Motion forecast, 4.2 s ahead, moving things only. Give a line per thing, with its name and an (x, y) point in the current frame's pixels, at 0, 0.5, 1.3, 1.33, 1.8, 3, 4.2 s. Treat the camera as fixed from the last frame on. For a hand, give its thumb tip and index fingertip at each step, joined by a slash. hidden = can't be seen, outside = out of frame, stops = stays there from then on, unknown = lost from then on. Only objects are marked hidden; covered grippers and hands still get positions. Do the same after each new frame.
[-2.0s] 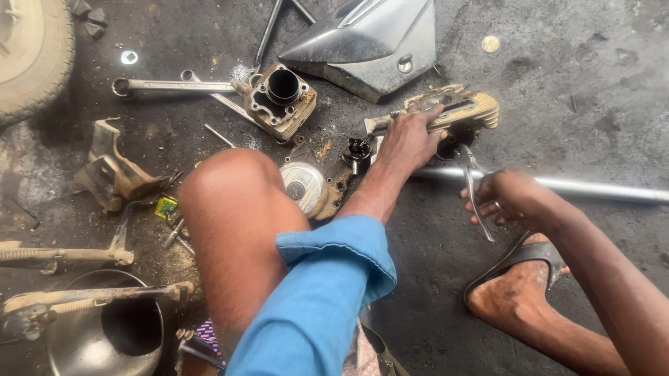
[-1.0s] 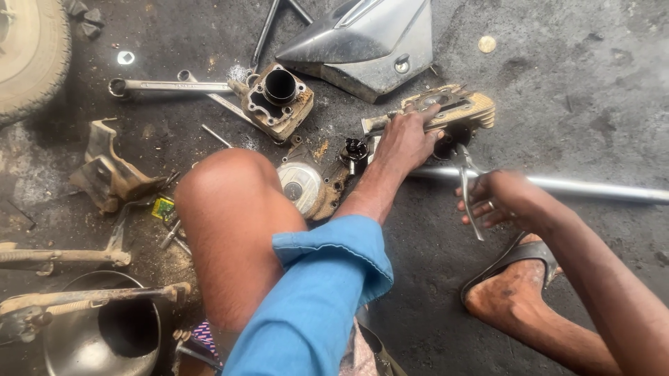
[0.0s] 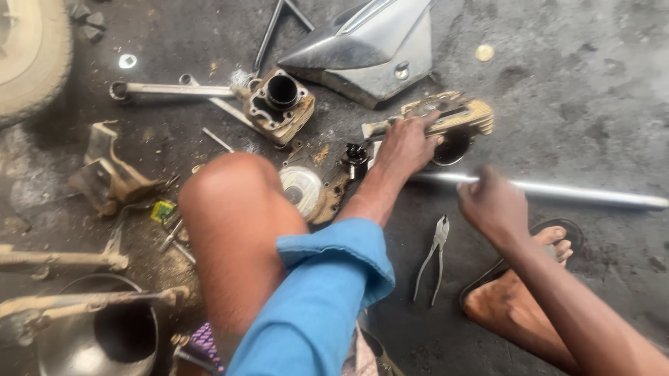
right hand: (458, 191)/(467, 193) (456, 152)/(468, 157) (455, 150)/(462, 156) (455, 151)/(462, 157) (448, 153)/(454, 158) (449, 153)/(456, 157) (446, 151)/(457, 154)

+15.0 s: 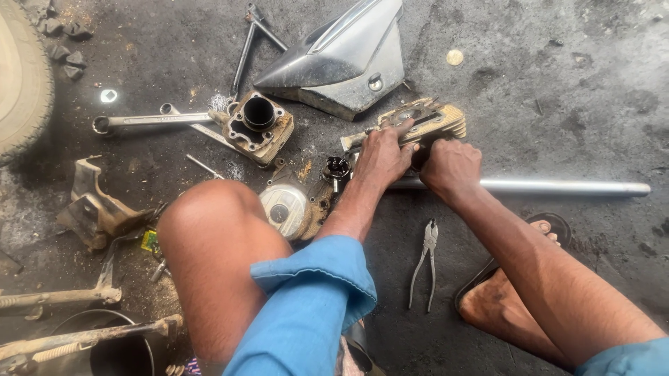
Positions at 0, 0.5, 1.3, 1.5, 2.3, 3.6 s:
right hand: (433, 160)/(442, 168) (452, 172)/(456, 165) (437, 167)/(439, 154) (436, 166)/(439, 154) (432, 170)/(435, 163) (444, 218)/(450, 212)

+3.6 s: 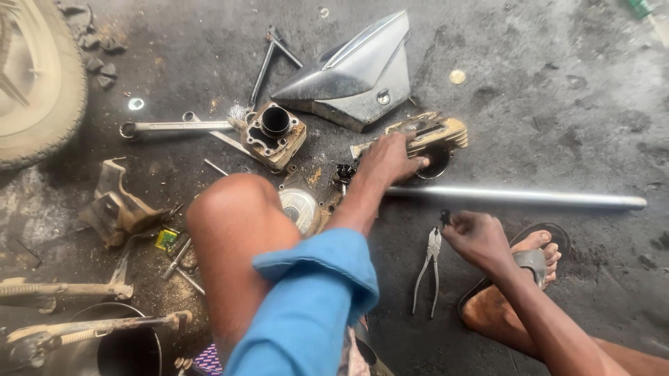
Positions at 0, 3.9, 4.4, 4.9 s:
dirty pinkish-brown rag: hidden (651, 277) (526, 245) (464, 229)
left hand: (429, 160)/(415, 132) (525, 248)/(605, 261) unknown
right hand: (448, 225)/(454, 220) (536, 251)/(634, 250) (507, 198)/(536, 174) (493, 315)/(467, 289)

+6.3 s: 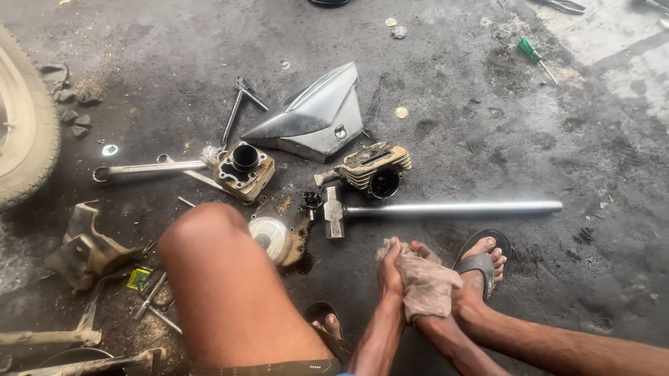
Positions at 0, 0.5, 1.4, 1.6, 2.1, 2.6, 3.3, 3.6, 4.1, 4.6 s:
dirty pinkish-brown rag: (423, 282) (426, 258) (442, 256) (459, 267) (375, 223) (408, 242) (436, 232) (483, 221) (363, 277) (428, 247)
left hand: (393, 243)/(412, 250) (401, 234)/(415, 244) (462, 261)/(463, 245) (479, 279)/(482, 259) (403, 224)/(415, 226) (465, 251)/(467, 253) (476, 269)/(452, 247) (438, 253)/(424, 232) (434, 258)/(427, 242) (441, 232)/(455, 231)
right hand: (411, 268)/(416, 246) (414, 247)/(437, 222) (427, 226)/(427, 221) (428, 227)/(431, 219) (426, 227)/(428, 212) (415, 236)/(424, 215) (472, 221)/(458, 221) (482, 212)/(473, 207) (378, 274)/(385, 262) (454, 223)/(448, 224)

